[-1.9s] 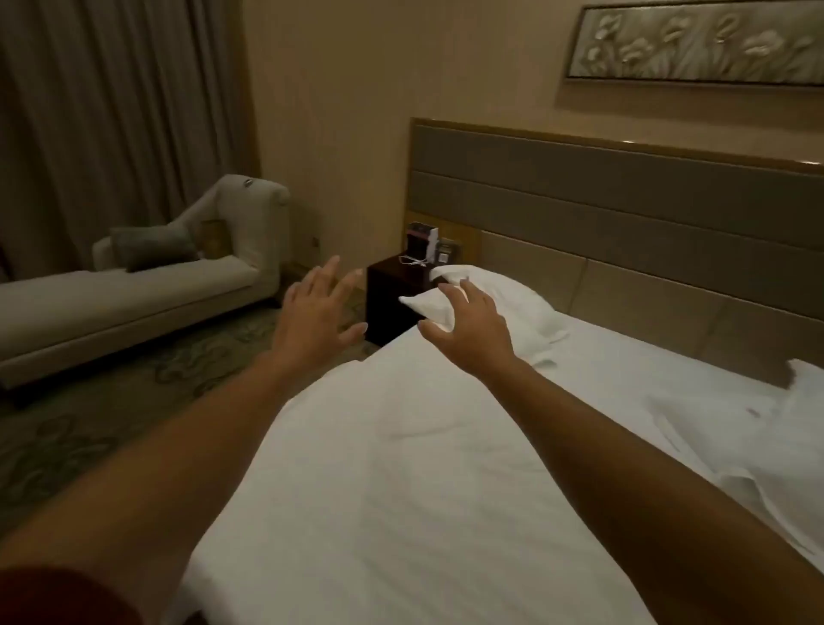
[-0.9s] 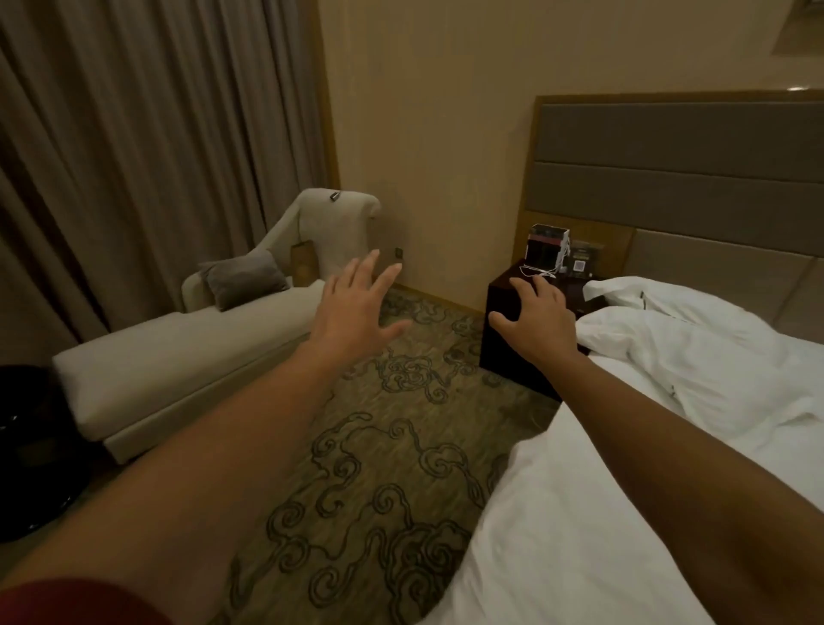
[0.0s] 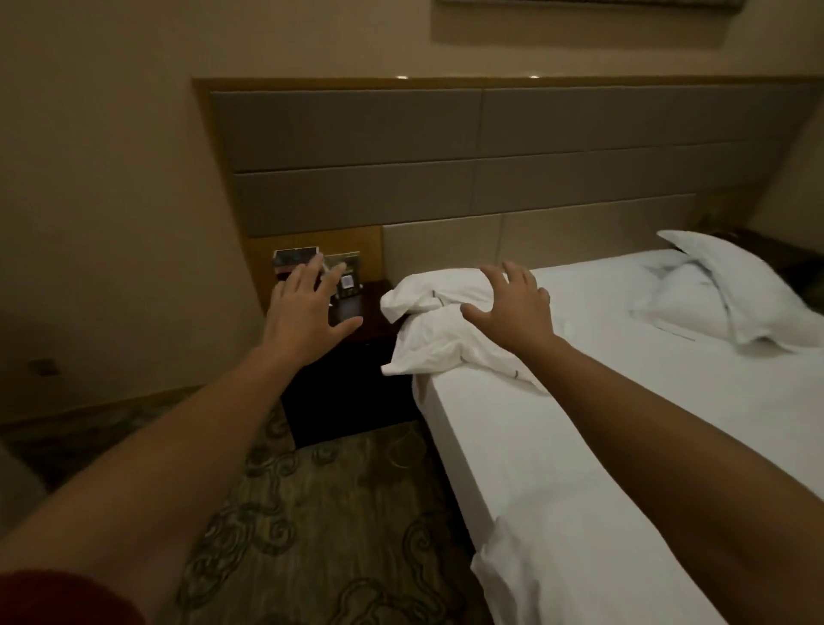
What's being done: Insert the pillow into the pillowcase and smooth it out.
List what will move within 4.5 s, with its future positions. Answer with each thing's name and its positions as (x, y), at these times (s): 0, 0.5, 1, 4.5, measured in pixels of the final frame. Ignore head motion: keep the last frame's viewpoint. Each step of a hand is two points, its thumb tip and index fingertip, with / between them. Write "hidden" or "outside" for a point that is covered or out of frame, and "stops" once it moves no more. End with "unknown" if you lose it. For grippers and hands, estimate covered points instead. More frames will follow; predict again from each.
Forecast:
white pillow with brown stripe: (444, 289) (444, 289) (444, 289) (481, 276)
left hand: (361, 318)/(341, 263) (403, 233)/(397, 201) (425, 235)/(426, 214) (443, 248)/(438, 251)
right hand: (464, 306)/(484, 270) (461, 227)/(479, 207) (470, 227)/(491, 218) (528, 231)/(532, 237)

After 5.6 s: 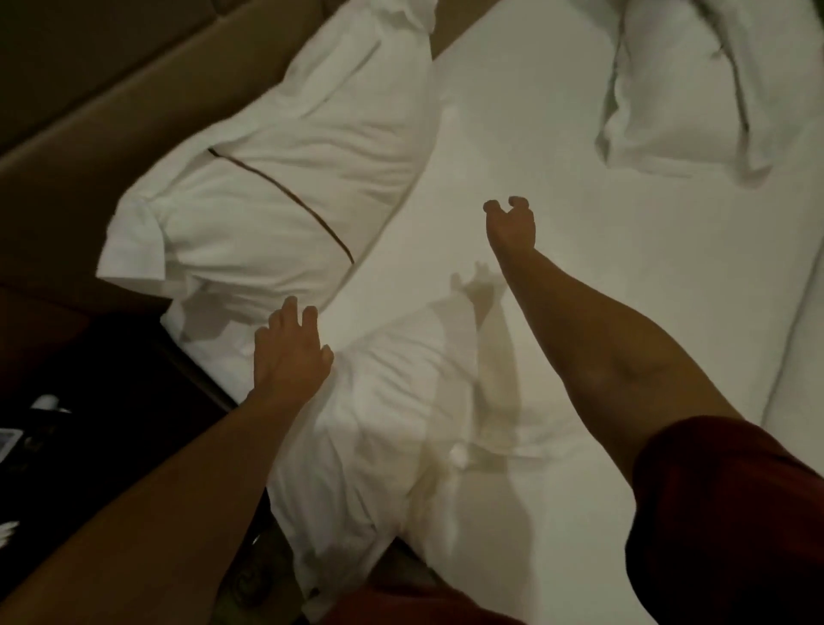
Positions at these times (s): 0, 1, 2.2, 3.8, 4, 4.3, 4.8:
white pillow with brown stripe: (393, 419) (431, 379) (397, 308) hidden (366, 264) (376, 264) (383, 257)
left hand: (327, 346)/(307, 308) (386, 528)/(359, 459) (385, 462)/(329, 405) unknown
right hand: (491, 205)/(509, 202) (537, 415)/(520, 427) (459, 203)/(484, 233) unknown

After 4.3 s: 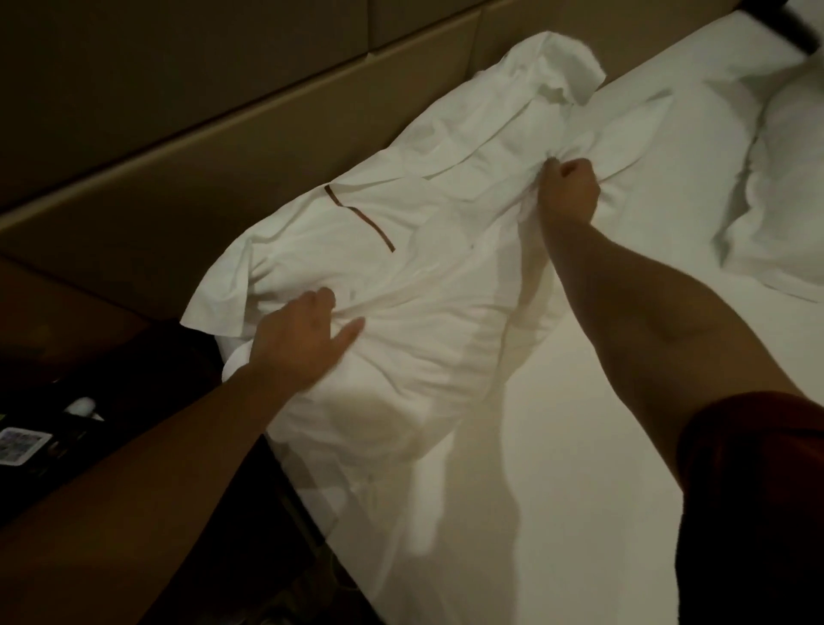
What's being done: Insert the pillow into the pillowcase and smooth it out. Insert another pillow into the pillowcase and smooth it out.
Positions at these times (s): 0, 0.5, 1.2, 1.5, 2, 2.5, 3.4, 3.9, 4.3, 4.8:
white pillow with brown stripe: (444, 329) (456, 322) (413, 318) (412, 317) (434, 335) stops
left hand: (358, 317)/(329, 303) (363, 273)/(356, 291) (311, 259)/(291, 257) (290, 255)/(294, 234) (423, 292)/(393, 186) unknown
right hand: (558, 159)/(562, 172) (610, 190)/(615, 196) (559, 147)/(551, 173) (615, 173)/(606, 189) (714, 256)/(712, 245) unknown

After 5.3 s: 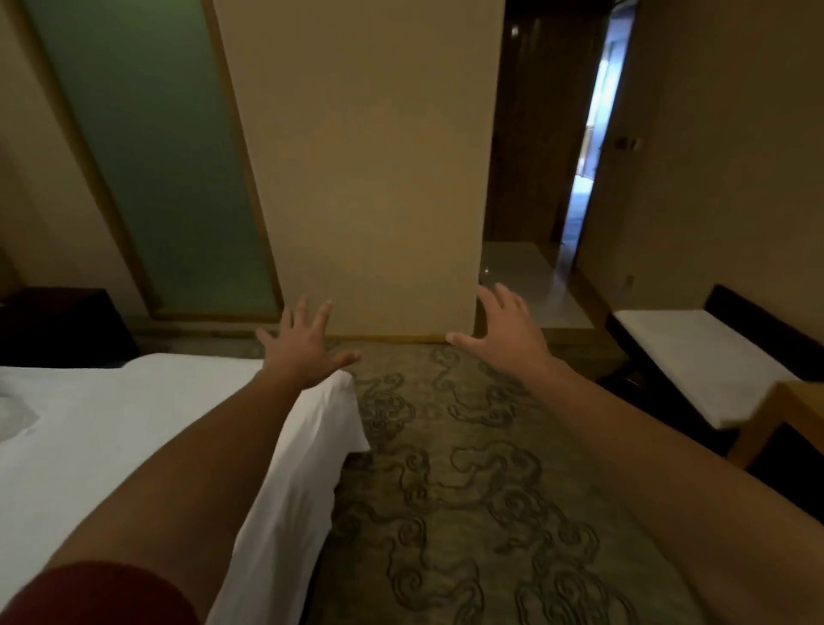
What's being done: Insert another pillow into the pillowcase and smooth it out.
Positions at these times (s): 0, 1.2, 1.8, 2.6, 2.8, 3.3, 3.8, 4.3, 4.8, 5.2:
left hand: (364, 353)/(330, 300) (263, 186)/(237, 174) (153, 187)/(123, 178) outside outside outside outside outside outside outside
right hand: (450, 335)/(482, 286) (300, 186)/(299, 171) (186, 174)/(177, 160) outside outside outside outside outside outside outside

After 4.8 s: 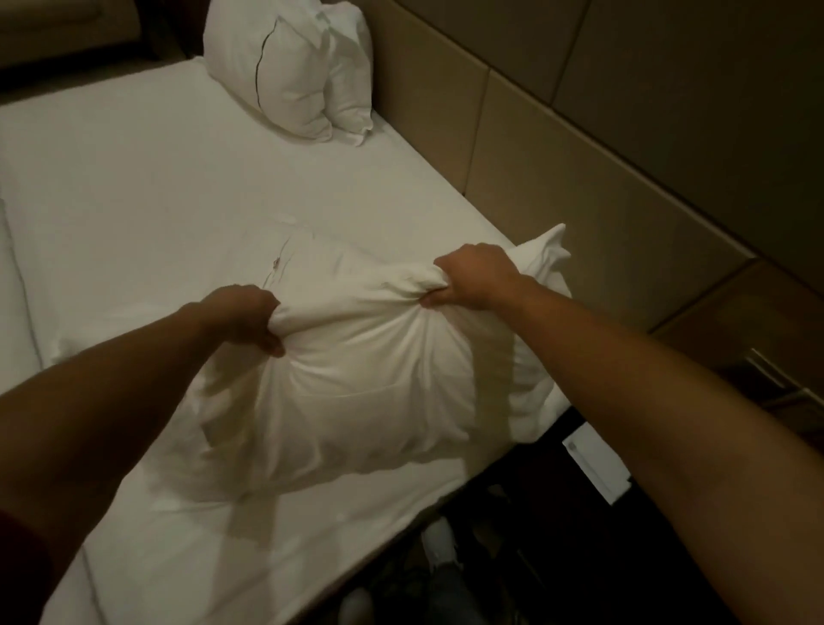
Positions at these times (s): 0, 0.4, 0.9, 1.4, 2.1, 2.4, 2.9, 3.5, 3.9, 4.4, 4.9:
plain white pillow: (367, 380) (417, 248) (512, 217) (532, 244) (542, 232) stops
white pillow with brown stripe: (290, 258) (290, 258) (290, 258) (290, 258) (290, 258) (290, 258) (337, 317) (330, 299) (310, 247) (330, 214) (475, 298)
left hand: (283, 358)/(274, 328) (322, 197)/(311, 154) (455, 123)/(451, 99) (514, 166)/(508, 138) (469, 213)/(451, 190) (355, 245)/(330, 238) (294, 317)/(294, 355) (260, 271)/(253, 283) (280, 166)/(264, 176) (305, 97)/(279, 116) (432, 172)/(419, 183)
right hand: (422, 304)/(448, 283) (517, 182)/(555, 163) (578, 164)/(600, 175) (587, 223)/(618, 228) (524, 242)/(523, 211) (442, 287)/(452, 270) (419, 379)/(455, 367) (400, 375)/(414, 368) (358, 350)/(403, 292) (473, 281)/(475, 284) (574, 304)/(578, 301)

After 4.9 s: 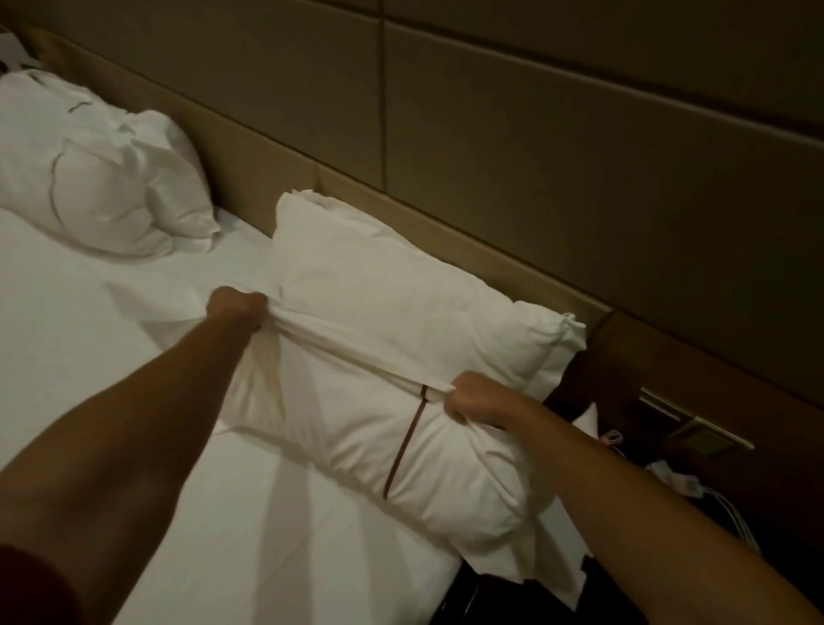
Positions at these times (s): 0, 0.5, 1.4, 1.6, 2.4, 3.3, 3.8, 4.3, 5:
white pillow with brown stripe: (360, 419) (382, 398) (367, 400) (374, 399) (364, 390) (364, 390) (364, 390) (364, 408) (337, 398)
left hand: (263, 298)/(253, 310) (315, 270)/(299, 275) (304, 254)/(286, 259) (340, 274)/(306, 284) (121, 351)/(49, 262) (193, 492)/(78, 477) (395, 320)/(334, 347) (355, 337)/(337, 309) unknown
right hand: (460, 420)/(464, 413) (472, 373)/(476, 374) (455, 375)/(452, 372) (460, 370)/(466, 362) (288, 296)/(325, 234) (433, 496)/(499, 412) (515, 428)/(550, 390) (428, 420)/(450, 390) (410, 451)/(403, 374)

